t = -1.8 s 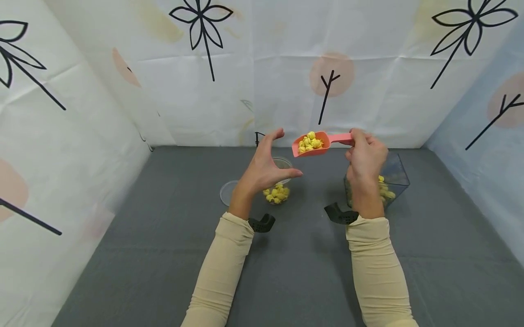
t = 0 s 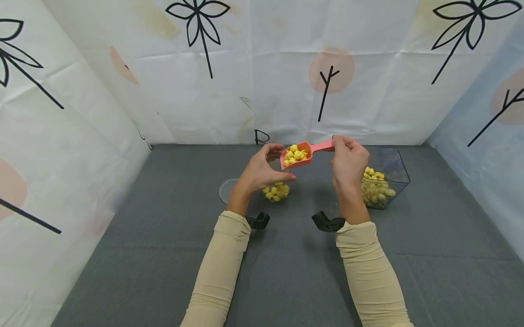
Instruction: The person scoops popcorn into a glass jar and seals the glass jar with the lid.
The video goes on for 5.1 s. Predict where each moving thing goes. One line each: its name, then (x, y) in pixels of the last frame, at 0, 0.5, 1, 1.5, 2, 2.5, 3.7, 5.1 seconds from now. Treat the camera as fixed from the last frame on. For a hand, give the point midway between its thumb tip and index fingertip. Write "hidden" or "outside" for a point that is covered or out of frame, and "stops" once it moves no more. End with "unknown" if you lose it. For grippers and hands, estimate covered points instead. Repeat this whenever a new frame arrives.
pink plastic scoop: (305, 153) (305, 153) (305, 152) (307, 150) (323, 146) (348, 135) (394, 144) (395, 162)
left hand: (288, 162) (288, 162) (288, 162) (288, 161) (291, 159) (301, 144) (359, 156) (375, 160)
right hand: (334, 136) (334, 134) (334, 133) (338, 131) (356, 127) (391, 115) (440, 130) (429, 136)

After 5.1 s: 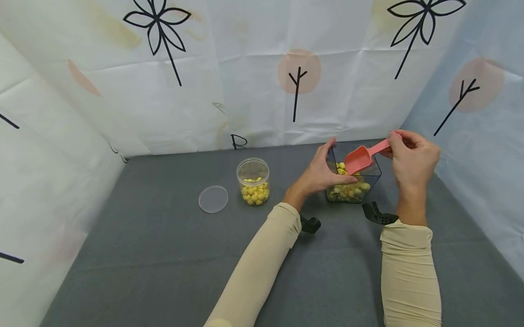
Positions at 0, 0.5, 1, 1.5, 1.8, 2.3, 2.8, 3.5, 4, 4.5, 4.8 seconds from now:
pink plastic scoop: (364, 157) (365, 158) (358, 162) (357, 164) (358, 163) (354, 165) (353, 166) (355, 164) (361, 163) (363, 160) (364, 159)
right hand: (393, 130) (388, 131) (366, 137) (365, 140) (368, 139) (368, 141) (366, 143) (380, 142) (389, 145) (391, 146) (394, 145)

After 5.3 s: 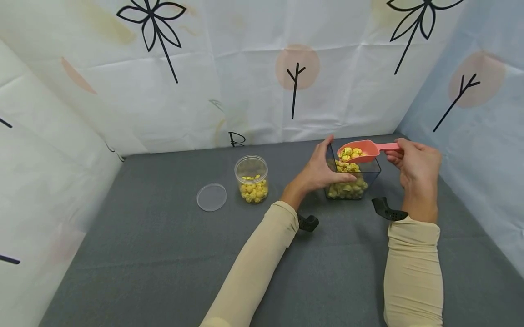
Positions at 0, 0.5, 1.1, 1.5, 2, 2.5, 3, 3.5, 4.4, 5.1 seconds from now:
pink plastic scoop: (366, 150) (360, 147) (345, 142) (331, 139) (308, 136) (291, 138) (282, 146) (281, 150) (276, 153) (276, 152)
left hand: (344, 154) (337, 152) (319, 143) (303, 140) (277, 140) (261, 146) (259, 154) (259, 156) (261, 163) (261, 163)
right hand: (399, 137) (393, 135) (376, 128) (362, 123) (338, 120) (320, 122) (310, 130) (308, 132) (302, 133) (303, 130)

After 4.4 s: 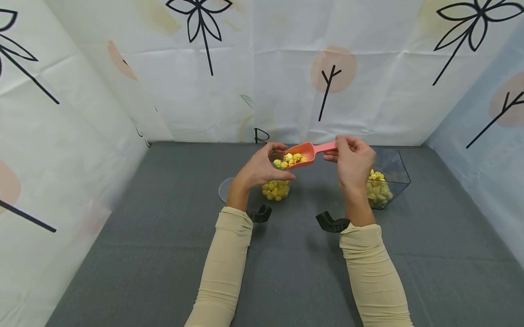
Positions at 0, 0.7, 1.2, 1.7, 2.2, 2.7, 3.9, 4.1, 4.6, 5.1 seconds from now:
pink plastic scoop: (307, 153) (308, 152) (310, 150) (325, 143) (352, 137) (384, 137) (390, 155) (392, 156) (388, 161) (385, 166)
left hand: (289, 162) (289, 162) (290, 162) (290, 160) (298, 144) (331, 143) (376, 157) stops
right hand: (336, 135) (339, 132) (342, 132) (362, 126) (394, 120) (432, 121) (417, 132) (409, 136) (394, 145) (389, 151)

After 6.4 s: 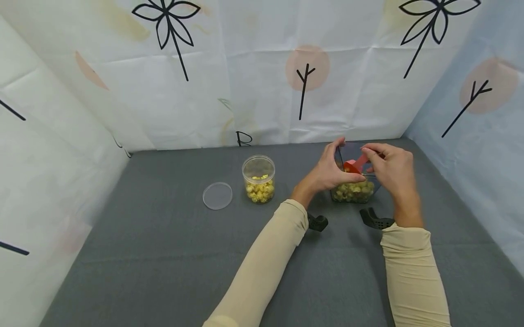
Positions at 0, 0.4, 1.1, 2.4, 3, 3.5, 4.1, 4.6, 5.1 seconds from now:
pink plastic scoop: (356, 164) (357, 167) (359, 166) (365, 165) (367, 163) (370, 163) (370, 164) (378, 160) (381, 158)
right hand: (364, 147) (366, 149) (380, 145) (394, 148) (399, 148) (400, 149) (396, 149) (408, 148) (412, 147)

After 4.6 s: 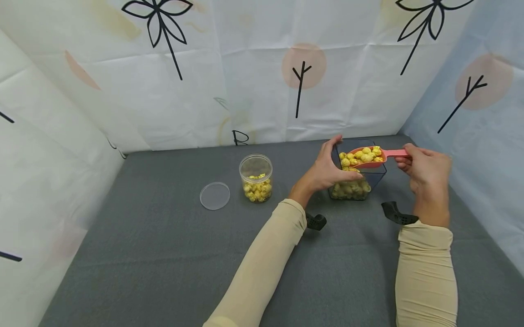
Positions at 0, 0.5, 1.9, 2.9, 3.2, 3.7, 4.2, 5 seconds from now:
pink plastic scoop: (375, 156) (377, 155) (373, 143) (341, 133) (328, 131) (304, 132) (290, 139) (283, 147)
left hand: (352, 154) (352, 154) (340, 143) (308, 134) (291, 132) (262, 132) (257, 144) (262, 157)
right hand: (404, 144) (408, 143) (408, 128) (374, 117) (361, 114) (335, 114) (320, 122) (310, 130)

